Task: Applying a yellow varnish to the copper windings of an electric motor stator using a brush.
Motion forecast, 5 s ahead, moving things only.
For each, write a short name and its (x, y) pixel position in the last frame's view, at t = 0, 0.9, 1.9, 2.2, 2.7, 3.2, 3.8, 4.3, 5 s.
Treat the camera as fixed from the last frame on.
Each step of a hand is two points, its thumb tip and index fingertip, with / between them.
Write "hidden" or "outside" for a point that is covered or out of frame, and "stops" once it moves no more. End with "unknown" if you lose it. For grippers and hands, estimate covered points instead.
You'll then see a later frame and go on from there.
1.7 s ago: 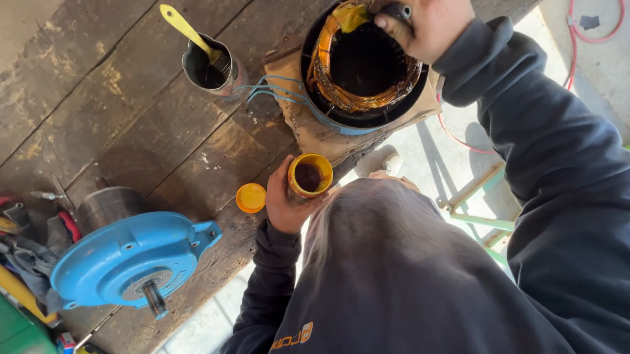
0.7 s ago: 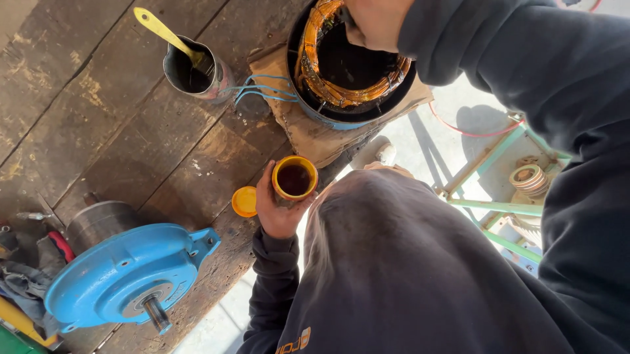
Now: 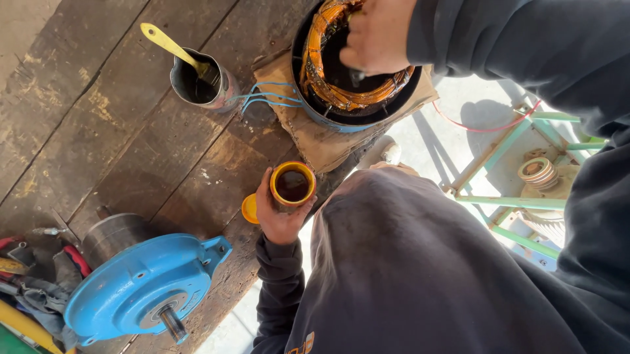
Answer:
black-handled brush with yellow bristles: (356, 75) hidden (483, 144) (472, 149) (499, 104) (500, 33) (477, 50) (471, 63) (451, 64)
yellow varnish jar: (291, 186) (283, 177) (436, 160) (435, 152) (435, 146) (439, 148) (421, 192) stops
left hand: (313, 198)/(269, 169) (307, 192)/(264, 158) (437, 167)/(415, 149) (442, 161)/(418, 145) (452, 153)/(410, 141) (459, 154)/(411, 148) (440, 190)/(398, 195) (441, 191)/(397, 199) (441, 190)/(394, 201)

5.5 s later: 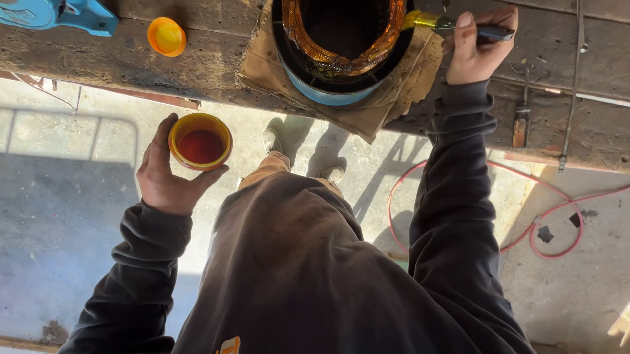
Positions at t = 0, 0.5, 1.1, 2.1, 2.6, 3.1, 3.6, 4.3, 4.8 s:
black-handled brush with yellow bristles: (448, 25) (427, 12) (264, 82) (306, 104) (227, 83) (191, 72) (193, 76) (142, 57) (152, 59)
yellow varnish jar: (200, 143) (205, 145) (189, 123) (140, 54) (155, 55) (197, 78) (193, 78) (176, 74) (173, 72)
left hand: (226, 168)/(169, 118) (228, 167)/(175, 118) (212, 150)/(161, 94) (153, 83)/(133, 22) (170, 81)/(148, 21) (200, 102)/(188, 45) (199, 101)/(181, 41) (188, 98)/(157, 45) (186, 94)/(155, 40)
right hand: (466, 24)/(489, 16) (446, 2)/(463, 6) (245, 93)/(272, 106) (297, 100)/(295, 120) (221, 104)/(254, 109) (192, 92)/(206, 80) (200, 83)/(220, 75) (147, 74)/(158, 73) (155, 68)/(172, 68)

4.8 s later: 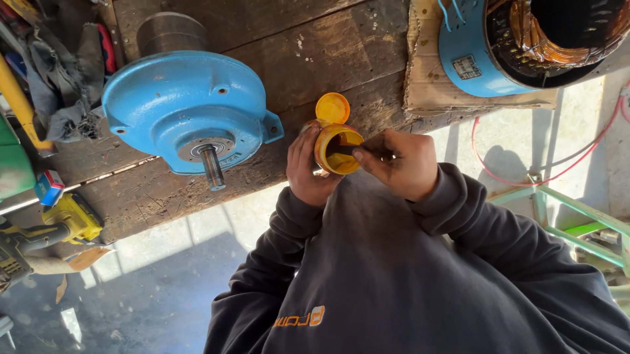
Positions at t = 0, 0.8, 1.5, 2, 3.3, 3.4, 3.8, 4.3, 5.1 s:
black-handled brush with yellow bristles: (345, 149) (318, 151) hidden hidden hidden hidden hidden hidden hidden
yellow varnish jar: (337, 148) (319, 155) (293, 155) hidden hidden hidden hidden hidden (131, 231)
orange-yellow jar lid: (333, 109) (329, 109) (324, 149) hidden hidden hidden (307, 182) (309, 177) (111, 215)
left hand: (347, 162)/(316, 129) (333, 168)/(291, 131) (333, 161)/(303, 119) (334, 157)/(324, 124) (296, 166)/(292, 142) (292, 165)/(288, 141) (276, 172)/(269, 150) (266, 163)/(271, 143) (164, 191)/(113, 213)
right hand: (357, 157)/(371, 150) (335, 132)/(319, 88) (333, 176)/(331, 125) (322, 196)/(279, 171) (272, 184)/(269, 163) (277, 194)/(265, 167) (295, 196)/(278, 180) (290, 190)/(280, 155) (380, 203)/(371, 189)

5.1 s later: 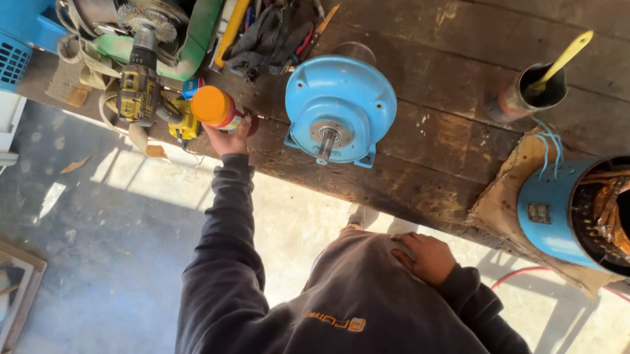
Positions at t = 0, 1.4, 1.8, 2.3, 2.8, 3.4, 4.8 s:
yellow varnish jar: (226, 116) (287, 83) (287, 83) (287, 83) (287, 83) (287, 83) hidden
orange-yellow jar lid: (210, 104) hidden hidden hidden hidden outside hidden
blue motor stator with copper windings: (583, 213) (583, 213) (583, 213) (588, 189) (616, 202) (624, 220) outside
left hand: (249, 121)/(205, 107) (457, 187)/(446, 164) (469, 149)/(462, 133) (496, 150)/(499, 140) (518, 157)/(511, 153) (620, 157)/(597, 157) outside
right hand: (393, 255)/(393, 241) (483, 310)/(481, 296) (542, 287)/(539, 280) outside/(621, 237) outside/(620, 208) (612, 264)/(585, 246) outside

